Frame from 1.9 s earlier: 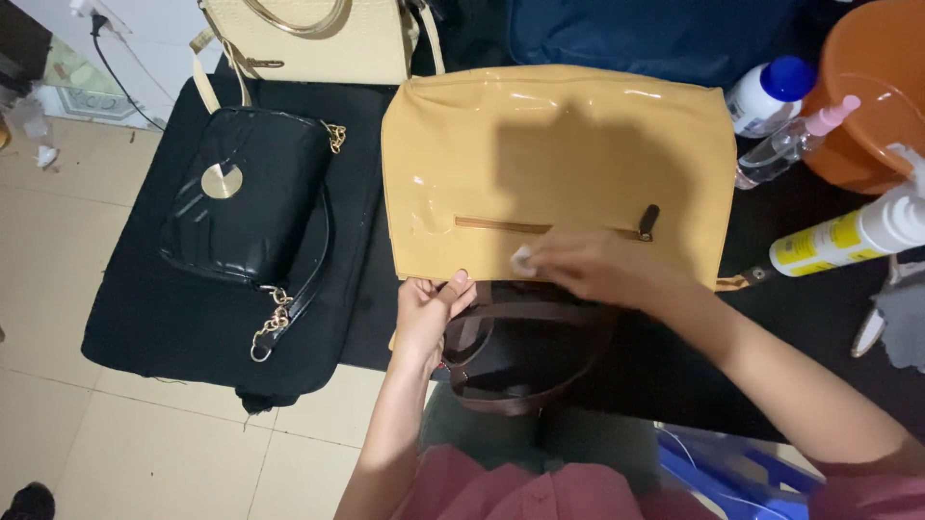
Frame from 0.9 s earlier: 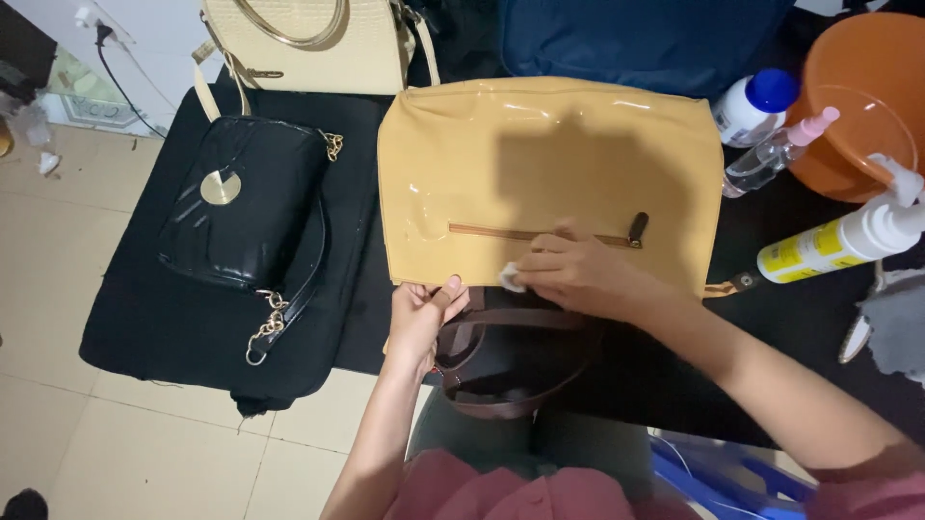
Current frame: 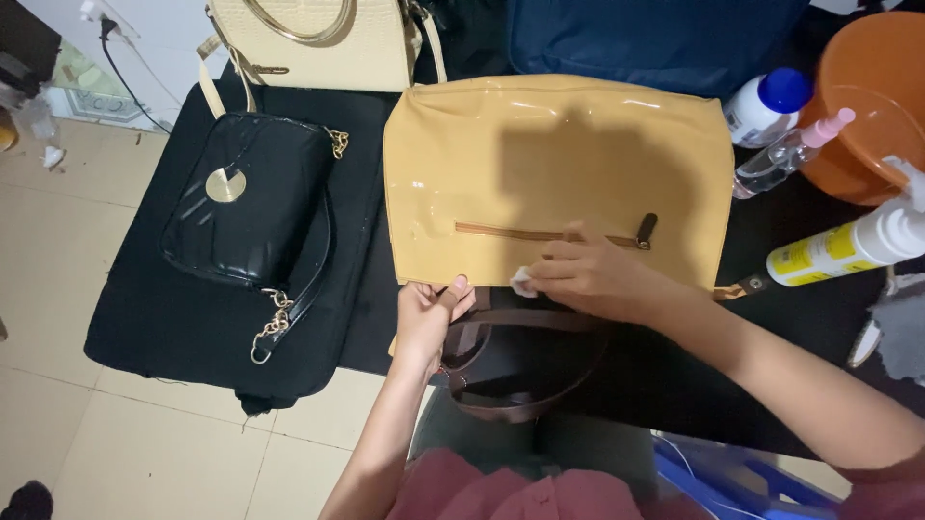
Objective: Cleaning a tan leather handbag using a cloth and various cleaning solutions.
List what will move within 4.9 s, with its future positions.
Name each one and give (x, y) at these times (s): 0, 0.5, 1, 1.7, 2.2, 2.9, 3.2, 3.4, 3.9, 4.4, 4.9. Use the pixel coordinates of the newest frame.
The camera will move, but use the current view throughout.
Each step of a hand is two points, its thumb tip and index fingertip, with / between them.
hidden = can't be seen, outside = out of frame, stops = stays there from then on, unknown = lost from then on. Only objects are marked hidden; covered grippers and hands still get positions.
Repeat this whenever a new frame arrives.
crumpled white cloth: (522, 282) (526, 276) (513, 280) (531, 284) (510, 267) (480, 260) (581, 210) (499, 266) (491, 273) (484, 271) (480, 267)
right hand: (536, 284)/(537, 285) (538, 275)/(545, 281) (529, 285)/(530, 286) (546, 287)/(544, 285) (521, 273)/(516, 272) (489, 265)/(486, 267) (578, 204)/(582, 190) (510, 278)/(506, 269) (498, 281)/(502, 284) (489, 280)/(498, 280) (488, 279)/(496, 275)

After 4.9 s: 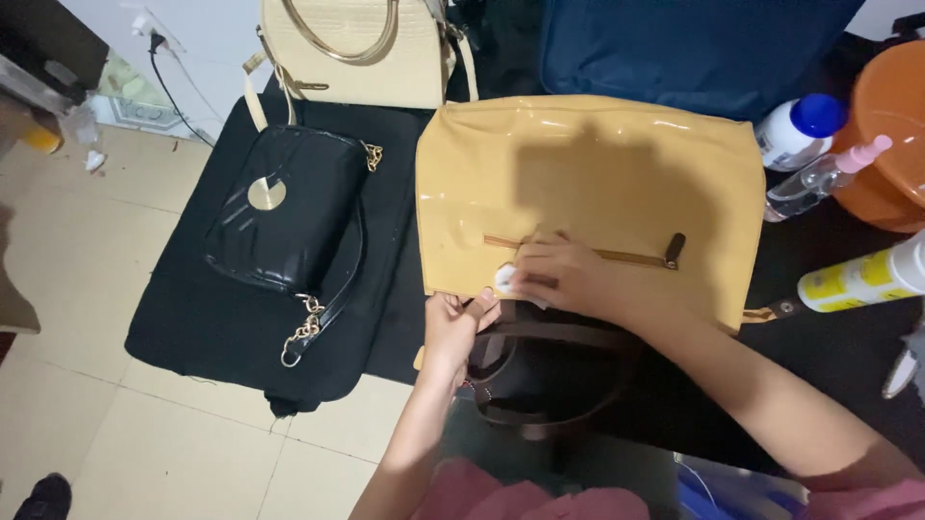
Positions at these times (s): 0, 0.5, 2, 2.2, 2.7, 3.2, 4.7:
crumpled white cloth: (506, 279) (504, 286) (524, 274) (540, 276) (522, 270) (506, 270) (455, 275)
right hand: (513, 291)/(521, 287) (508, 295)/(518, 295) (534, 282)/(532, 279) (550, 281)/(544, 277) (535, 273)/(527, 272) (514, 284)/(514, 277) (461, 267)/(426, 234)

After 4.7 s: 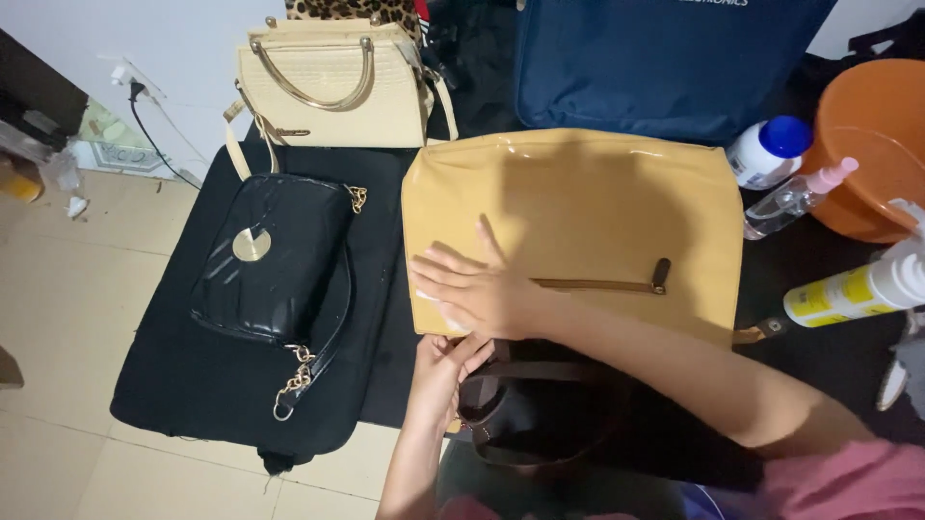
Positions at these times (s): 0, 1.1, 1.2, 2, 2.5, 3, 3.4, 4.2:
crumpled white cloth: (442, 311) (805, 398) (813, 414) (730, 351) (728, 341) (589, 316) stops
left hand: (485, 335)/(470, 313) (416, 327)/(422, 345) (402, 334)/(408, 337) (545, 361)/(544, 341) (551, 365)/(558, 331) (565, 368)/(561, 330) (558, 375)/(565, 332) (560, 375)/(567, 333)
right hand: (448, 303)/(410, 271) (828, 404)/(798, 372) (838, 421)/(819, 391) (748, 341)/(733, 317) (742, 330)/(730, 320) (605, 330)/(591, 322) (609, 342)/(581, 325) (609, 343)/(588, 329)

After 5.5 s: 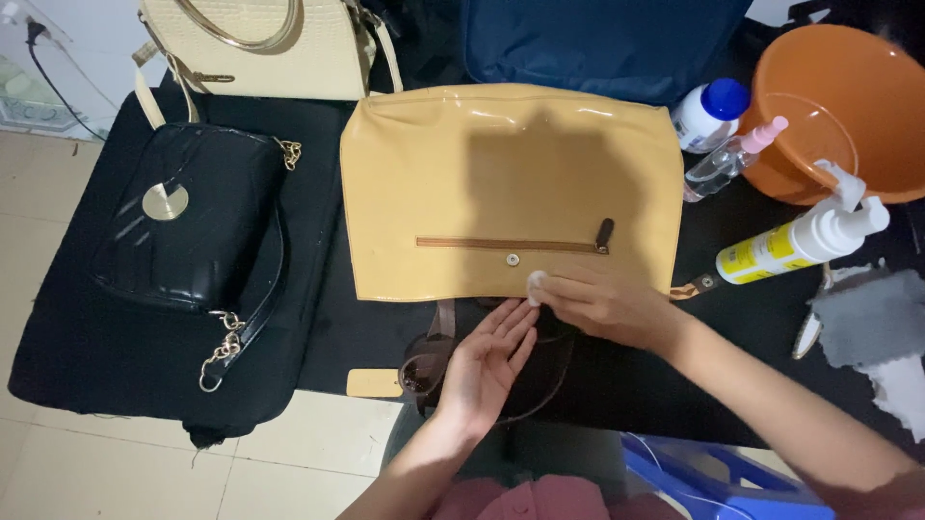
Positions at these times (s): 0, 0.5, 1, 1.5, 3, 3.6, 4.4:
crumpled white cloth: (536, 285) (533, 281) (541, 286) (530, 283) (550, 293) (567, 257) (442, 272)
left hand: (510, 341)/(516, 298) (511, 342)/(516, 297) (512, 343)/(517, 299) (512, 343)/(516, 298) (507, 333)/(515, 301) (480, 314)/(520, 297) (469, 323)/(499, 299)
right hand: (561, 304)/(534, 295) (554, 308)/(535, 293) (553, 311)/(536, 295) (554, 305)/(531, 294) (557, 314)/(543, 276) (569, 282)/(557, 249) (454, 292)/(440, 259)

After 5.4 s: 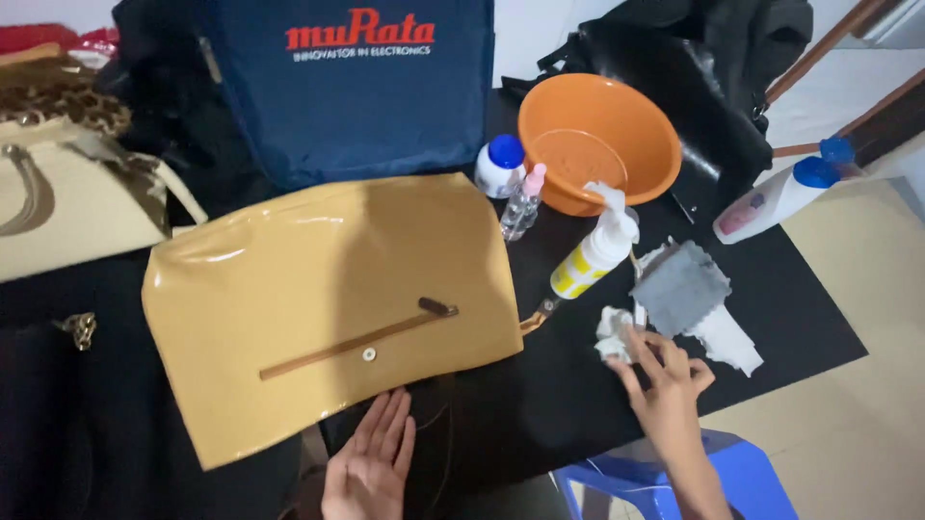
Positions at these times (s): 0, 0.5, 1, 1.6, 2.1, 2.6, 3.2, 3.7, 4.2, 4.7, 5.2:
small thin white wipe: (610, 204) (606, 197) (603, 152) (599, 162) (612, 147) hidden hidden (608, 130) (611, 160) (767, 231) (487, 323)
left hand: (351, 438)/(386, 398) (363, 426)/(391, 394) (364, 428)/(389, 394) (367, 424)/(389, 389) (363, 430)/(386, 391) (363, 434)/(386, 395) (365, 437)/(386, 395) (378, 437)/(403, 409) (520, 287)/(538, 250) (483, 416)/(478, 391) (460, 403)/(465, 369)
right hand: (618, 366)/(622, 331) (622, 204)/(619, 192) (596, 144)/(611, 159) (604, 139)/(613, 155) (606, 155)/(591, 135) (598, 97)/(626, 130) (641, 54)/(644, 101) (615, 130)/(608, 98) (624, 166)/(621, 162) (763, 226)/(765, 234) (497, 326)/(485, 317)

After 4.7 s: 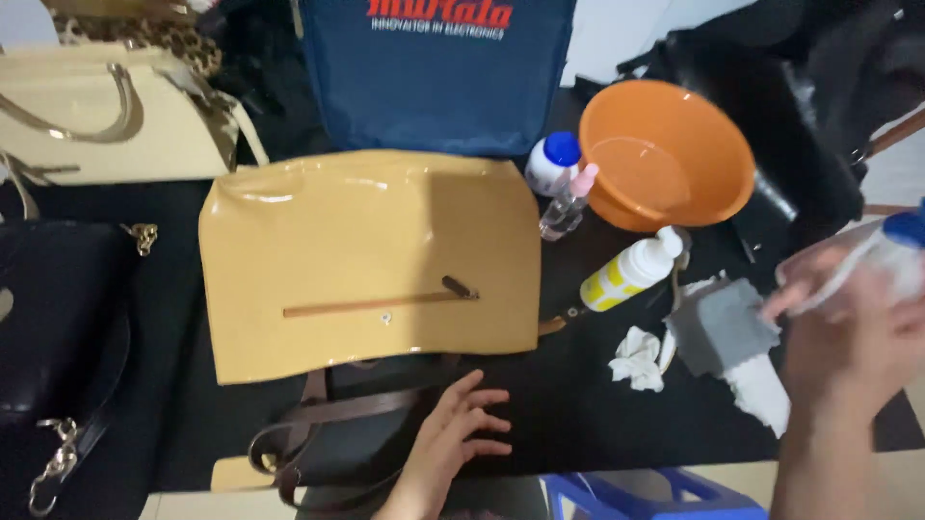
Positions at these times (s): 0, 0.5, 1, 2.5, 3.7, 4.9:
small thin white wipe: (838, 274) (510, 312) (503, 313) (521, 394) (516, 355) (505, 366)
white lotion bottle with blue flip cap: (864, 251) (864, 251) (864, 251) (864, 251) (651, 315) (618, 314)
left hand: (483, 399)/(485, 375) (465, 382)/(477, 351) (465, 387)/(473, 348) (507, 379)/(517, 377) (509, 340)/(524, 326) (491, 340)/(509, 331)
right hand: (835, 270)/(836, 279) (519, 317)/(508, 305) (513, 314)/(502, 312) (686, 354)/(694, 339) (591, 317)/(570, 265) (568, 276)/(533, 278)

